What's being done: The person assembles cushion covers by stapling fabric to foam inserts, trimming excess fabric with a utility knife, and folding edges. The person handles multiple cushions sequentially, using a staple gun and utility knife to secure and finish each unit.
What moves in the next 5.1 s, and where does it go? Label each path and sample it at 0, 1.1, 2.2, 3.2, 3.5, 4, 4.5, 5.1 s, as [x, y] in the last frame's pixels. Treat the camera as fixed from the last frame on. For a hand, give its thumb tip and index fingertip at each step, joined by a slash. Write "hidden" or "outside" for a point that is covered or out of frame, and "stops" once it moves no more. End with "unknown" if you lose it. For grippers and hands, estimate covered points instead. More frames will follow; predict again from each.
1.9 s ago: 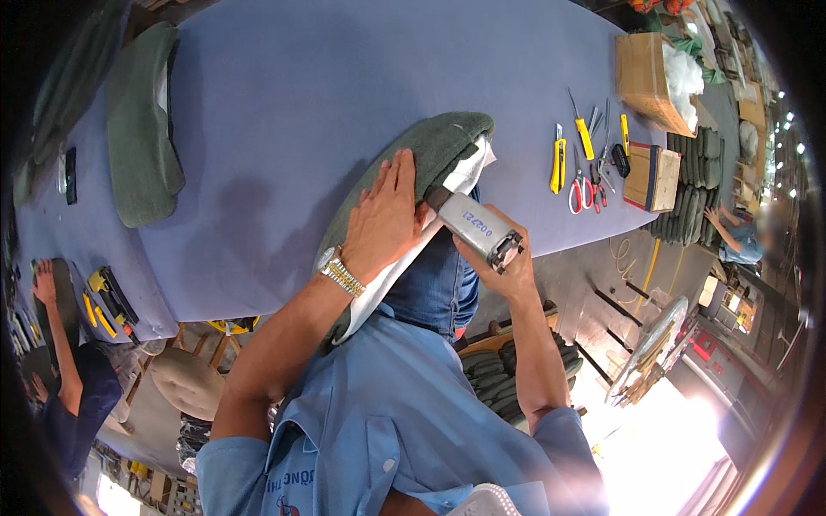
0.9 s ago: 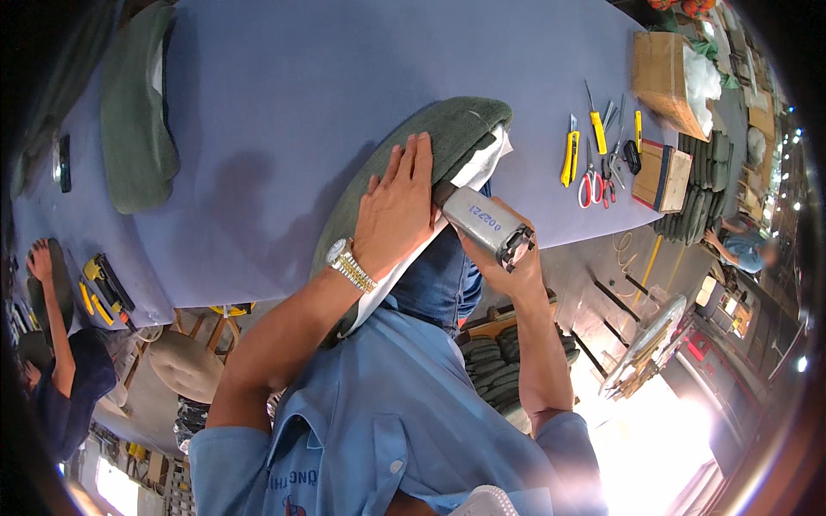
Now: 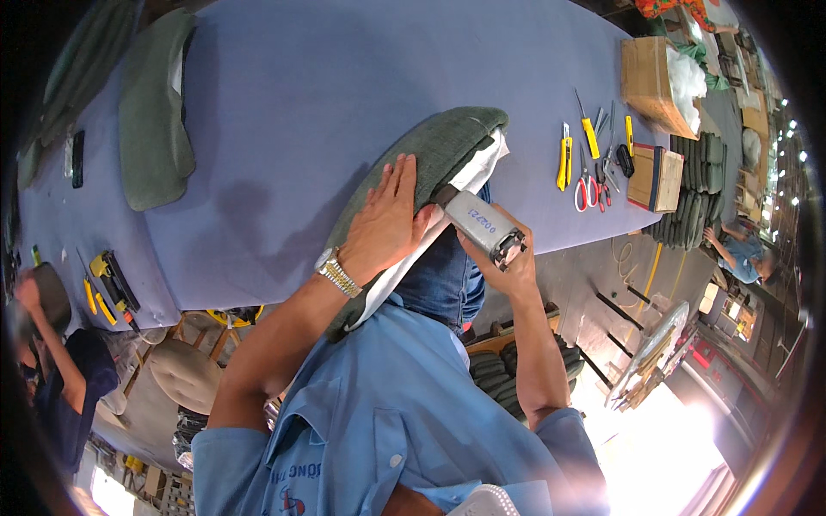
green fabric cushion with white lining: [416, 197] [417, 195] [418, 193] [414, 186] [411, 184] [408, 185] [446, 152] [449, 161]
silver pneumatic staple gun: [481, 224] [474, 238] [459, 248] [513, 165] [508, 165] [514, 161] [529, 194] [529, 194]
left hand: [426, 210]/[403, 158] [418, 222]/[410, 160] [418, 226]/[403, 154] [427, 203]/[397, 149] [424, 201]/[397, 148] [419, 181]/[404, 131] [461, 143]/[441, 88] [448, 129]/[448, 109]
right hand: [461, 238]/[470, 217] [458, 259]/[467, 225] [449, 266]/[455, 240] [501, 179]/[516, 166] [496, 180]/[515, 161] [498, 173]/[516, 156] [508, 177]/[513, 162] [461, 155]/[480, 160]

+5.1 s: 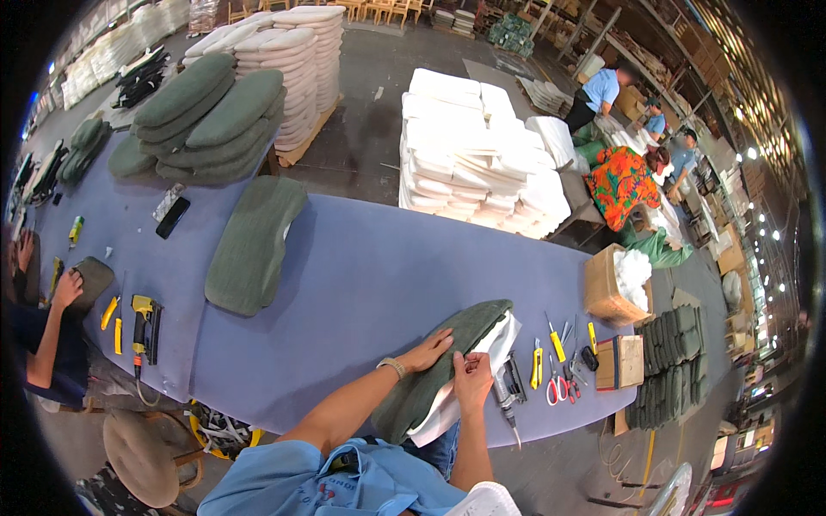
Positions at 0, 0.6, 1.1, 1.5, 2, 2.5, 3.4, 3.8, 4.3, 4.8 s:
green fabric cushion with white lining: [449, 361] [450, 361] [452, 363] [451, 359] [438, 363] [420, 365] [414, 357] [417, 359] [416, 364] [423, 364]
silver pneumatic staple gun: [507, 386] [507, 386] [507, 386] [507, 386] [507, 386] [507, 386] [507, 386] [507, 386] [507, 386] [499, 371]
left hand: [451, 339]/[452, 328] [442, 414]/[431, 369] [441, 402]/[445, 358] [434, 389]/[450, 351] [411, 398]/[424, 361] [418, 346]/[423, 331] [415, 339]/[411, 324] [417, 356]/[409, 327] [416, 363]/[401, 332] [425, 359]/[405, 333]
right hand: [458, 354]/[471, 359] [449, 358]/[458, 374] [452, 365]/[450, 383] [462, 344]/[458, 362] [442, 353]/[436, 371] [436, 350]/[423, 364] [422, 344]/[409, 354] [427, 347]/[417, 359] [498, 361]/[494, 361] [492, 379]/[504, 365]

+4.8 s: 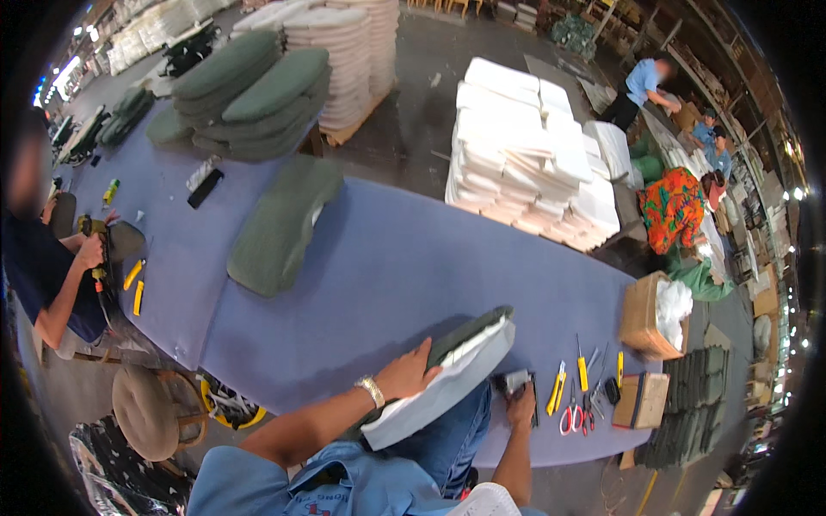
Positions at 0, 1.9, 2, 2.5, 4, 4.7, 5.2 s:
silver pneumatic staple gun: [516, 390] [477, 404] [477, 407] [475, 402] [465, 403] [463, 416] [462, 426]
left hand: [439, 370]/[424, 339] [438, 392]/[435, 350] [434, 394]/[434, 351] [430, 372]/[432, 345] [427, 394]/[420, 354] [424, 400]/[423, 357] [420, 404]/[423, 358]
right hand: [508, 396]/[523, 384] [462, 418]/[467, 408] [462, 422]/[466, 412] [457, 415]/[462, 405] [450, 417]/[455, 407] [448, 431]/[455, 415] [448, 446]/[456, 424]

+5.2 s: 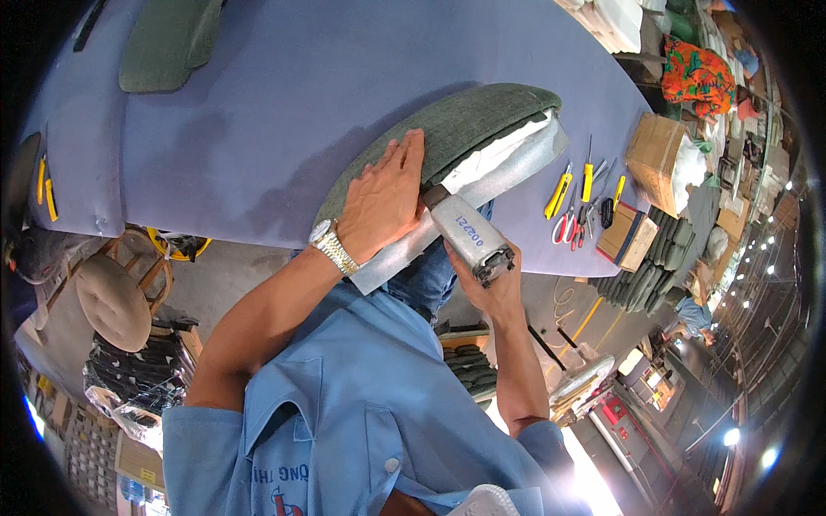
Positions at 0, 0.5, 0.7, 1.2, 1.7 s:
silver pneumatic staple gun: [469, 233] [468, 227] [470, 217] [465, 218] [463, 231]
left hand: [410, 197]/[417, 129] [426, 203]/[429, 132] [408, 163]/[412, 129] [417, 201]/[400, 140] [404, 207]/[397, 143]
right hand: [450, 261]/[460, 230] [446, 252]/[458, 220] [447, 237]/[453, 216] [440, 236]/[449, 211] [443, 253]/[454, 222]

